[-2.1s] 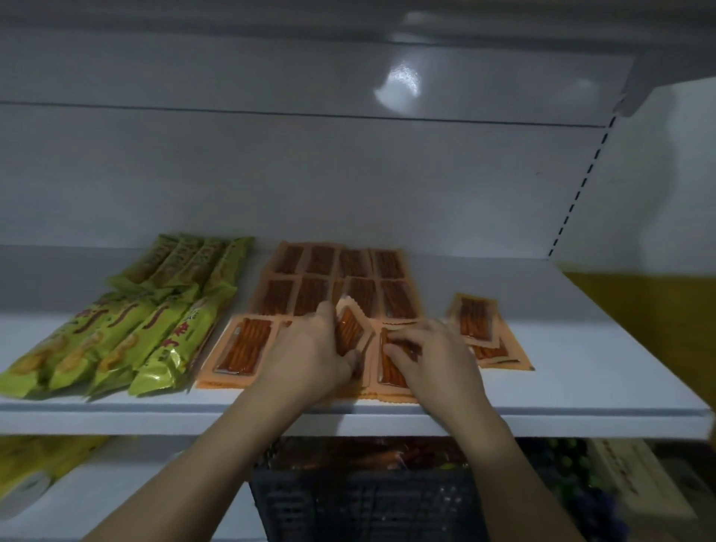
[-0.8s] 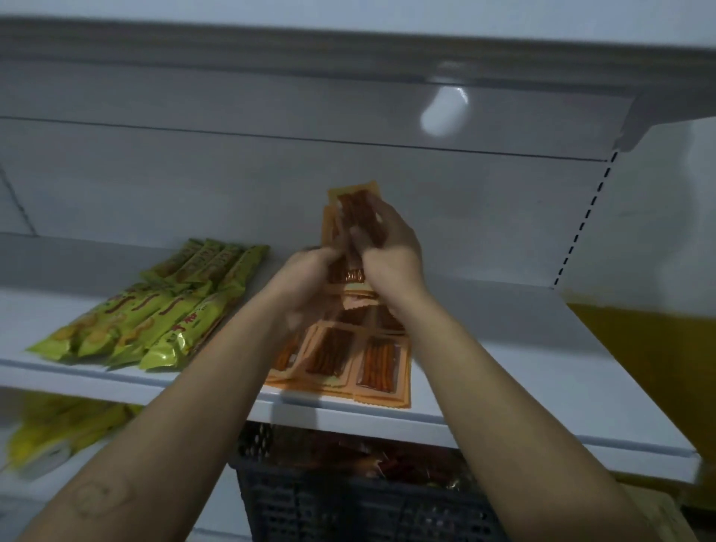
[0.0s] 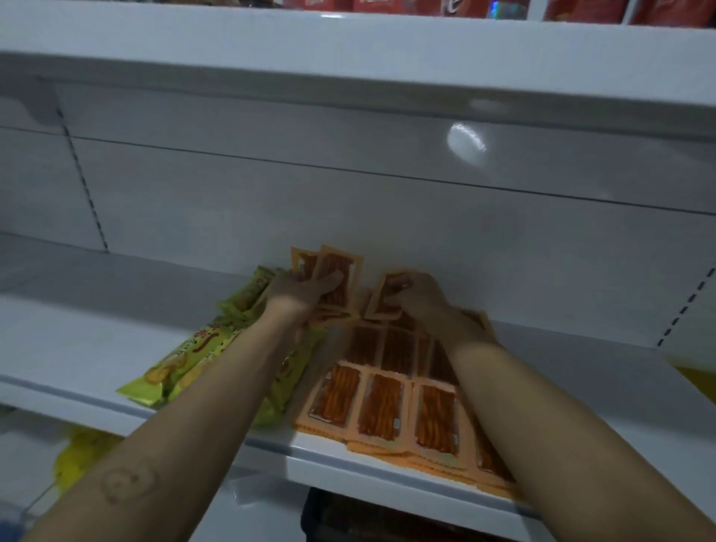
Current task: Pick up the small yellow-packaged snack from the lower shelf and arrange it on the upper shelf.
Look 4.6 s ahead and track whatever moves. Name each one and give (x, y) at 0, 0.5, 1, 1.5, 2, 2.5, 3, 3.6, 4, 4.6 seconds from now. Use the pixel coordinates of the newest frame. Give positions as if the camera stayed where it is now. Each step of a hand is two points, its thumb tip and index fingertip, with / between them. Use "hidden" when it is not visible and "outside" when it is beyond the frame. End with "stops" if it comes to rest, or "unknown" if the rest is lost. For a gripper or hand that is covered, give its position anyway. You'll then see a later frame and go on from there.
orange snack packet: (327, 307) (348, 309) (400, 308) (411, 317) (423, 326) (454, 348) (456, 361) (453, 362) hidden hidden
stack of orange snack packets: (332, 279) (348, 282) (395, 282) (424, 295) (444, 308) (495, 358) (495, 369) hidden hidden hidden
orange snack packet: (390, 295) (421, 315) (421, 315) (421, 315) (421, 315) (421, 315) (421, 315) hidden hidden hidden
orange snack packet: hidden (444, 298) (473, 322) (481, 309) (475, 323) (475, 323) (475, 323) hidden hidden hidden
left hand: (344, 274)/(332, 274) (342, 269)/(347, 287) (394, 274)/(393, 277) (411, 285)/(419, 295) (439, 302)/(428, 310) (456, 348)/(445, 312) (453, 350)/(451, 342) (340, 324)/(330, 295) (35, 333)/(16, 289) outside
right hand: (388, 306)/(388, 291) (443, 305)/(443, 293) (440, 272)/(442, 285) (487, 301)/(490, 285) (466, 289)/(472, 286) (487, 349)/(500, 323) (487, 356)/(480, 355) (378, 300)/(382, 257) (63, 311)/(94, 242) outside

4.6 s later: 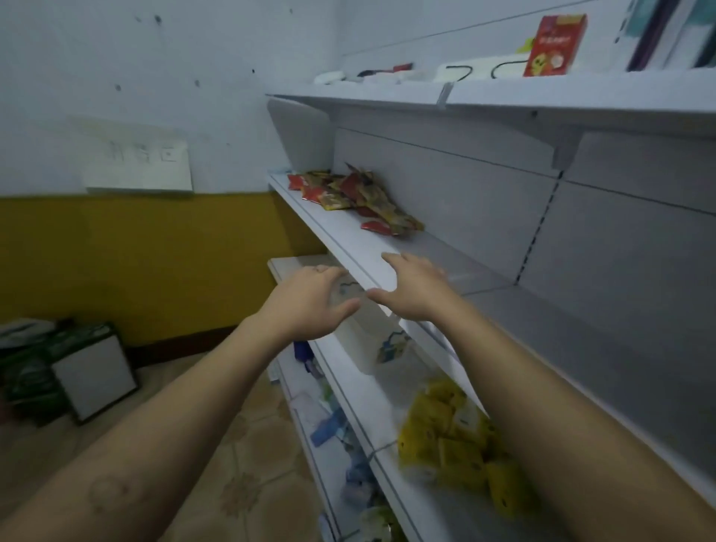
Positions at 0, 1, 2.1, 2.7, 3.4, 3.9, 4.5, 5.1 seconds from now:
red snack bag: (383, 228) (383, 228) (375, 228) (376, 220) (376, 225) (378, 221) (395, 161) (398, 231)
red snack bag: hidden hidden (353, 186) (337, 175) (327, 196) (317, 167) (340, 166) (358, 197)
red snack bag: hidden (311, 191) (311, 191) (311, 191) (311, 191) (304, 173) (323, 188) (342, 203)
left hand: (364, 298)/(348, 265) (341, 214)/(341, 203) (349, 196)/(354, 186) (326, 171)/(336, 167) (321, 194)/(316, 187) (310, 166)/(307, 157) (331, 164)/(330, 162) (350, 190)/(352, 191)
right hand: (366, 287)/(384, 249) (352, 223)/(372, 220) (346, 212)/(368, 213) (360, 200)/(360, 202) (352, 211)/(367, 204) (362, 202)/(365, 201) (378, 159)/(384, 142) (377, 217)/(385, 203)

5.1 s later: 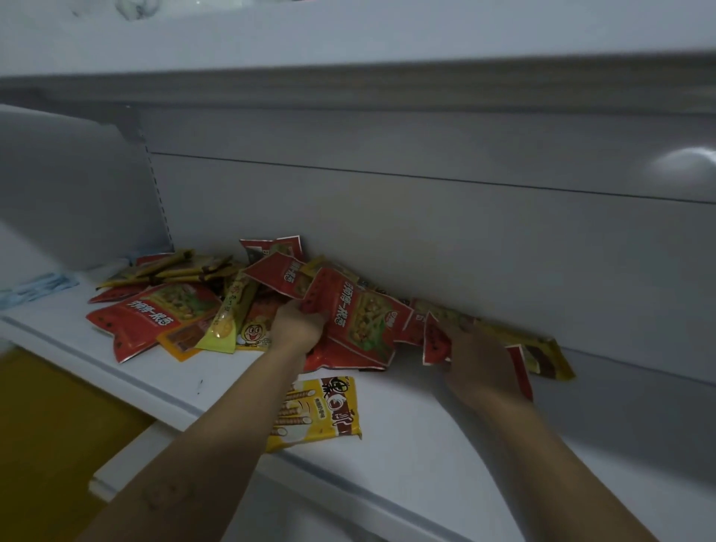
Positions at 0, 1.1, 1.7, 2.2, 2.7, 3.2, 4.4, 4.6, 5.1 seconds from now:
red snack bag: (475, 355) (512, 200) outside outside outside outside outside outside outside
red snack bag: (354, 314) (392, 291) (607, 400) outside outside outside outside stops
red snack bag: (282, 273) (399, 194) hidden hidden hidden hidden outside stops
red snack bag: (341, 353) hidden hidden hidden outside outside outside stops
left hand: (331, 308)/(321, 302) (378, 254)/(386, 236) (589, 344)/(614, 338) outside outside/(704, 365) (703, 396)/(659, 389) outside outside outside
right hand: (445, 356)/(435, 313) (536, 236)/(539, 204) (628, 319)/(594, 314) outside outside outside outside outside outside

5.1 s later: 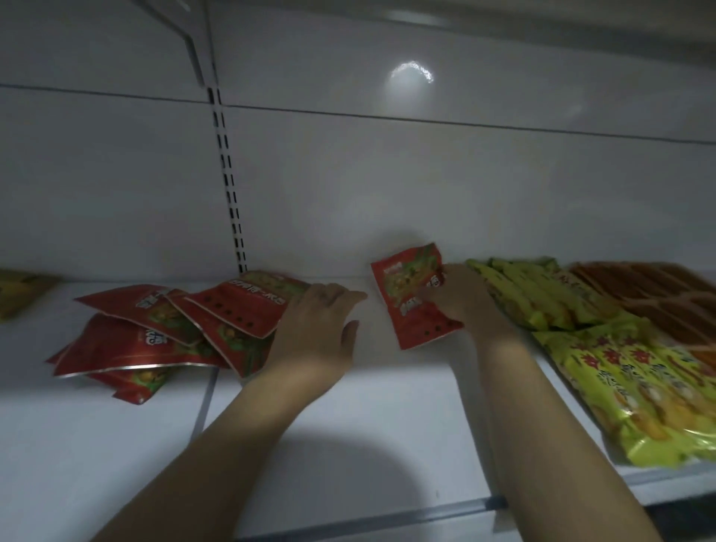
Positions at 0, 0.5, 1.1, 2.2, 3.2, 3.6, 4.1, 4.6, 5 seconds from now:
red snack bag: (415, 295) (447, 303) (479, 323) (479, 323) (479, 323) hidden hidden hidden hidden
red snack bag: (248, 301) (264, 300) (400, 290) (407, 354) (407, 354) (384, 323) (385, 307) (383, 307) (392, 306)
red snack bag: (232, 335) (232, 335) (232, 335) (282, 340) (377, 264) (434, 298) (439, 298) (436, 301) (455, 299)
left hand: (354, 319)/(360, 287) (283, 317)/(269, 289) (388, 349)/(364, 313) (323, 387)/(316, 374) (339, 242)/(339, 248) (394, 349)/(372, 310) (388, 329)/(388, 297) (388, 327)/(393, 300) (268, 325)/(260, 284)
right hand: (414, 289)/(429, 286) (409, 309)/(426, 294) (380, 293)/(381, 278) (286, 346)/(290, 305) (385, 274)/(401, 214) (453, 284)/(453, 270) (444, 294)/(445, 291) (448, 287)/(446, 266) (294, 317)/(298, 276)

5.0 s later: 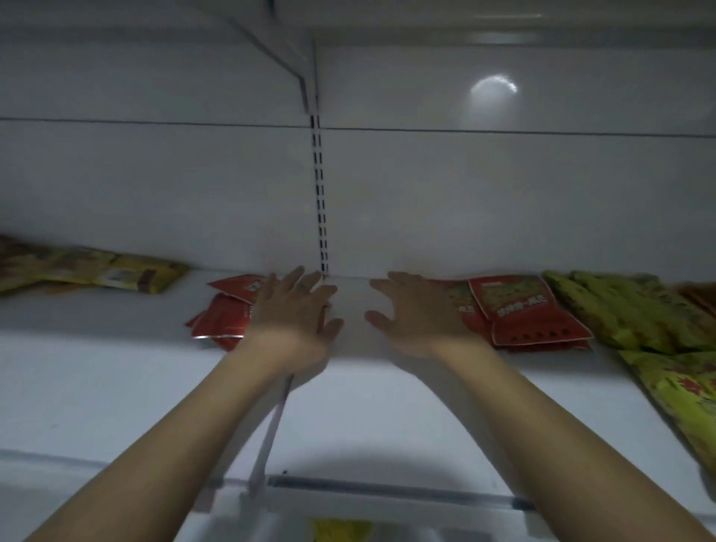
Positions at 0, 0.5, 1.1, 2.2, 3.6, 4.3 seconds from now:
red snack bag: (226, 320) (256, 322) (290, 275) (323, 315) (325, 313) (586, 405)
red snack bag: (244, 287) (236, 280) (286, 321) (259, 301) (241, 313) (490, 405)
left hand: (342, 312)/(337, 277) (245, 336)/(245, 288) (217, 299)/(243, 276) (237, 311)/(244, 284) (215, 332)/(222, 294) (473, 410)/(470, 368)
right hand: (365, 308)/(370, 274) (231, 301)/(253, 293) (341, 283)/(311, 267) (335, 277)/(328, 283) (319, 288)/(306, 271) (561, 385)/(575, 351)

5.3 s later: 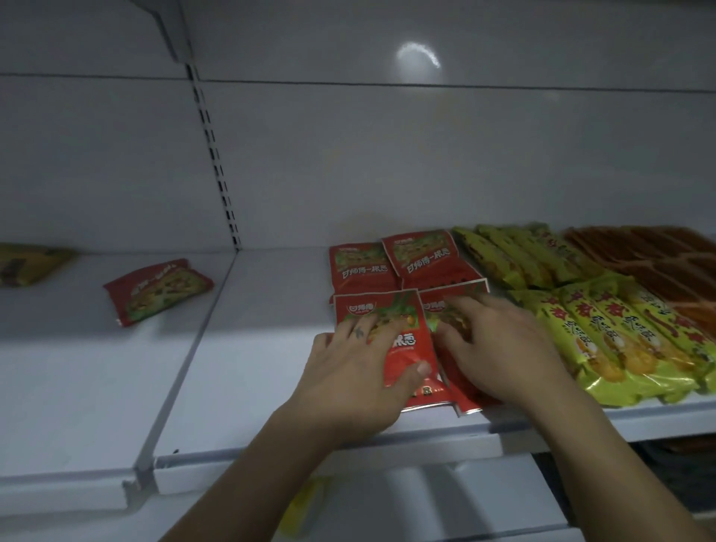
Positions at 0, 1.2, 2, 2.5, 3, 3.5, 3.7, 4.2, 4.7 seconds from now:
red snack bag: (158, 291) (172, 258) (337, 236) (367, 261) (369, 261) (366, 260) (365, 262) (366, 265) (371, 268)
red snack bag: hidden (181, 282) (407, 255) (428, 257) (429, 257) (425, 256) (426, 257) (434, 257) (443, 261)
left hand: (425, 359)/(408, 309) (166, 268)/(139, 198) (339, 241)/(335, 241) (389, 283)/(371, 254) (396, 284)/(374, 256) (399, 284)/(370, 256) (397, 284)/(370, 254) (407, 292)/(380, 242) (427, 356)/(414, 309)
right hand: (436, 316)/(439, 288) (175, 243)/(181, 221) (397, 242)/(395, 218) (425, 281)/(440, 264) (424, 277)/(424, 255) (420, 261)/(437, 247) (443, 255)/(440, 244) (445, 242)/(443, 222) (444, 334)/(430, 307)

